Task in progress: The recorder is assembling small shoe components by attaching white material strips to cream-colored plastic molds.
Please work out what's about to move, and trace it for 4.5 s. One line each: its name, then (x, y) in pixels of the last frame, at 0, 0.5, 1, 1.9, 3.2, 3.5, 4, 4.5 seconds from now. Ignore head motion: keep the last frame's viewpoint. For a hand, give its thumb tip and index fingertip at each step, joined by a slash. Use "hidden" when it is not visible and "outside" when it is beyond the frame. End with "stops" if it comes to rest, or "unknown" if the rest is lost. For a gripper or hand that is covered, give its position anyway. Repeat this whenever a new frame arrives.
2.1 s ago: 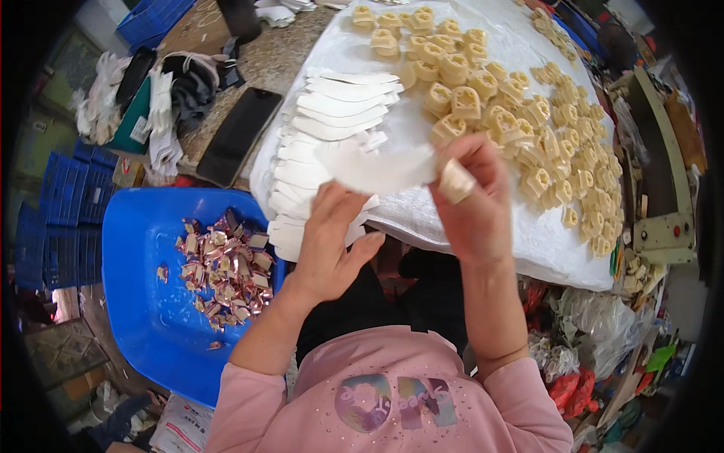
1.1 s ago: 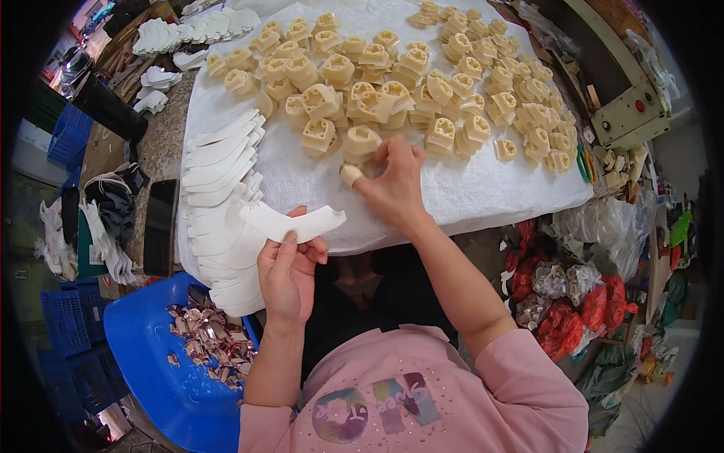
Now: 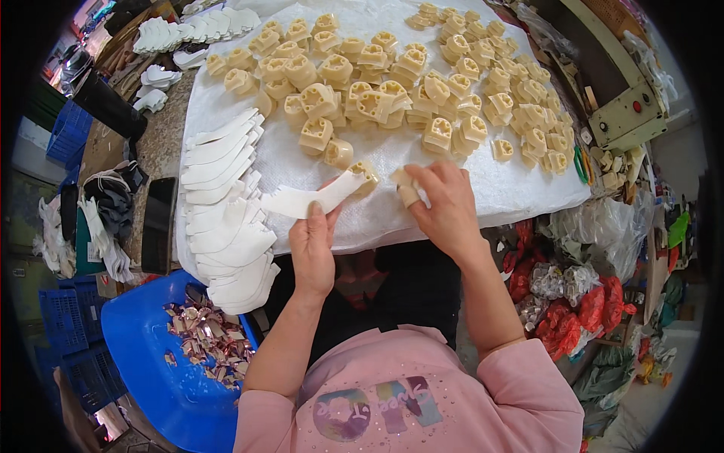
white curved strip with metallic pink face: (316, 200) (300, 224) (313, 250) (321, 258) (350, 266) (329, 266) (368, 249) (360, 245)
cream plastic heel mold: (405, 179) (391, 194) (346, 265) (346, 255) (359, 272) (334, 258) (358, 273) (356, 256)
left hand: (316, 204)/(333, 182) (302, 226)/(313, 204) (309, 252)/(333, 232) (320, 266)/(338, 244) (355, 266)/(347, 264) (334, 267)/(329, 265) (351, 282)/(348, 280) (351, 269)/(350, 265)
right hand: (414, 186)/(412, 167) (406, 197)/(401, 178) (365, 259)/(361, 246) (356, 259)/(352, 246) (369, 278)/(356, 272) (355, 274)/(342, 260) (391, 248)/(373, 239) (375, 258)/(357, 246)

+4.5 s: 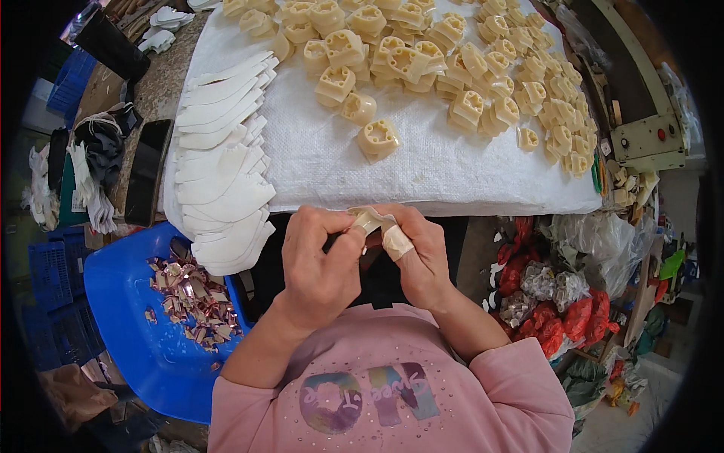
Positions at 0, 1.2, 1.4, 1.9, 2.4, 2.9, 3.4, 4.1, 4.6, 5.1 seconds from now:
white curved strip with metallic pink face: (371, 212) (380, 253) (383, 242) (372, 217) (378, 230) (363, 244) (377, 283) (360, 231) (334, 225) (351, 237)
cream plastic heel mold: (365, 223) (368, 246) (375, 236) (381, 234) (367, 228) (371, 246) (379, 267) (360, 243) (350, 227) (350, 219)
left hand: (358, 237)/(359, 233) (373, 250)/(369, 252) (372, 243)/(365, 233) (369, 222)/(362, 215) (372, 239)/(360, 233) (356, 232)/(371, 195) (354, 257)/(360, 187) (341, 225)/(338, 188) (303, 221)/(330, 170) (370, 243)/(342, 190)
right hand: (387, 228)/(368, 212) (373, 234)/(358, 208) (371, 210)/(357, 189) (380, 221)/(378, 207) (387, 234)/(381, 214) (370, 256)/(364, 214) (359, 225)/(354, 238) (364, 247)/(340, 222) (373, 221)/(345, 195) (371, 220)/(362, 206)

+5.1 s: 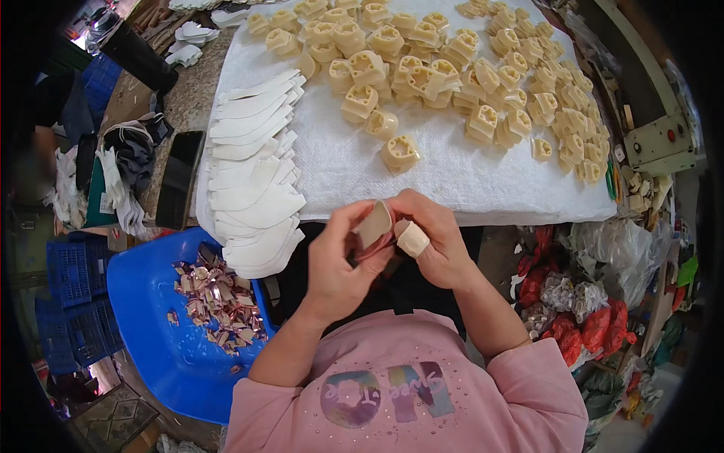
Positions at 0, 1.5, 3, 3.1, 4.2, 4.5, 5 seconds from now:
white curved strip with metallic pink face: (374, 242) (371, 202) hidden hidden hidden hidden hidden
white curved strip with metallic pink face: hidden hidden (273, 200) (283, 207) (421, 210) (419, 201) (354, 192)
cream plastic heel mold: (400, 152) (400, 152) (400, 152) (400, 152) (398, 150) (440, 133) (451, 159)
left hand: (392, 248)/(366, 199) (381, 225)/(358, 209) (299, 228)/(290, 198) (303, 228)/(293, 196) (409, 208)/(409, 187) (405, 199)/(410, 181) (358, 191)/(376, 180)
right hand: (393, 226)/(385, 214) (391, 200)/(370, 197) (317, 182)/(328, 173) (330, 187)/(340, 178) (417, 166)/(403, 138) (430, 149)/(436, 132) (456, 172)/(454, 151)

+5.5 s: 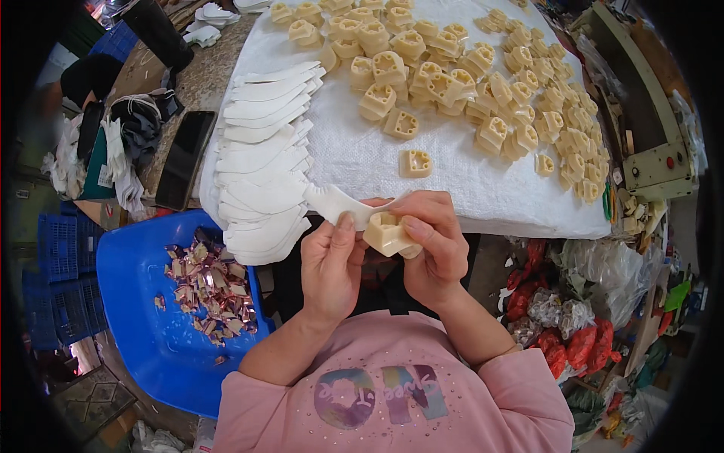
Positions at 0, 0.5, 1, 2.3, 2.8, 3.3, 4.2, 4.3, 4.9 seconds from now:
white curved strip with metallic pink face: (348, 210) (346, 216) (351, 218) (378, 241) (388, 213) (391, 223) (390, 247) (386, 237) (384, 223)
cream plastic heel mold: (386, 232) (383, 233) (374, 218) (389, 238) (371, 234) (391, 234) (380, 240) (381, 237) (393, 235)
left hand: (342, 216)/(374, 199) (350, 226)/(376, 207) (342, 222)/(351, 209) (387, 242)/(377, 242) (366, 245)/(363, 245) (382, 251)/(381, 249) (377, 243)/(373, 244) (377, 242)/(373, 234) (387, 231)/(382, 222)
right hand: (396, 231)/(407, 221) (391, 232)/(397, 219) (397, 234)/(391, 223) (396, 250)/(390, 237) (411, 227)/(399, 214) (413, 234)/(395, 225) (384, 232)/(376, 205) (389, 217)/(382, 190) (394, 225)/(396, 214)

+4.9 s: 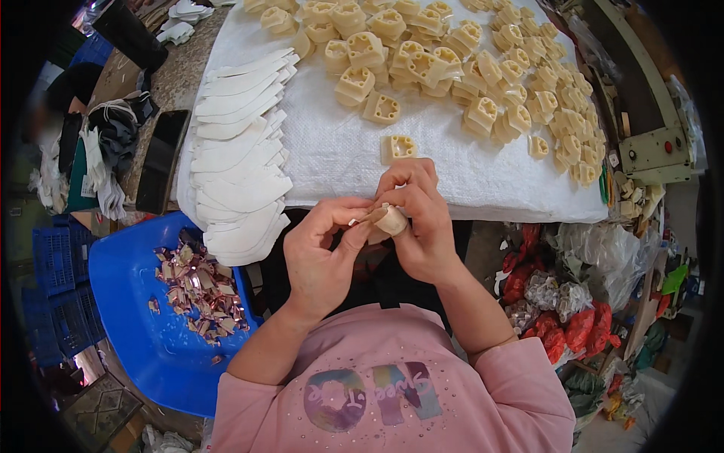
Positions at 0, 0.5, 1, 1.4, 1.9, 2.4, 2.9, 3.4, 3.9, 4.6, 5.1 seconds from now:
white curved strip with metallic pink face: (368, 216) (365, 225) (348, 221) (362, 233) (355, 225) (357, 215) (362, 254) (384, 255) (371, 199) (359, 214) (218, 233)
cream plastic heel mold: (378, 229) (382, 220) (364, 239) (379, 261) (362, 238) (355, 224) (372, 239) (377, 237) (368, 225) (361, 228) (224, 245)
left hand: (371, 225)/(365, 215) (368, 251)/(369, 241) (350, 236)/(355, 192) (366, 249)/(367, 191) (348, 224)/(350, 180) (388, 269)/(335, 169) (370, 243)/(365, 204) (398, 242)/(367, 218) (387, 222)/(358, 212) (357, 241)/(348, 227) (214, 250)/(212, 235)
right hand: (378, 217)/(380, 207) (382, 232)/(372, 188) (366, 245)/(360, 213) (363, 233)/(358, 235) (373, 241)/(351, 208) (361, 226)/(370, 202) (382, 206)/(383, 214) (394, 212)/(376, 212) (389, 202)/(368, 196) (353, 236)/(368, 215) (316, 197)/(311, 178)

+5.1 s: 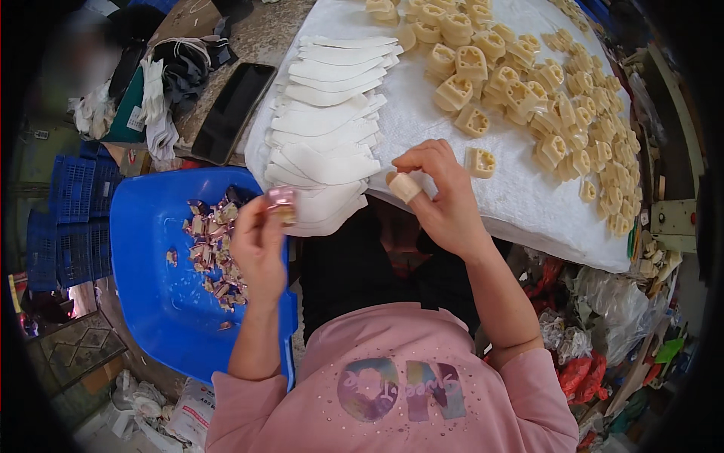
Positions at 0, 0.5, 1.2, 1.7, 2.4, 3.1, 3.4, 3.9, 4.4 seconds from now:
cream plastic heel mold: (480, 163) (480, 163) (480, 163) (480, 163) (480, 163) (465, 196) (463, 171) (481, 182) (442, 228)
white curved strip with metallic pink face: hidden (325, 173) (338, 166) (338, 166) (324, 148) (375, 189) (393, 174) (389, 179) (410, 196)
left hand: (273, 215)/(272, 200) (261, 226)/(257, 211) (361, 212)/(362, 198) (348, 210)/(358, 184) (351, 209)/(351, 170) (356, 174)/(386, 166) (386, 171)/(406, 155) (377, 174)/(402, 167) (413, 204)/(438, 194)
right hand: (399, 188)/(399, 167) (388, 178)/(368, 162) (393, 175)/(374, 164) (389, 171)/(371, 165) (365, 152)/(341, 132) (464, 195)/(466, 171) (471, 179)/(469, 155) (492, 197)/(494, 171) (450, 223)/(472, 215)

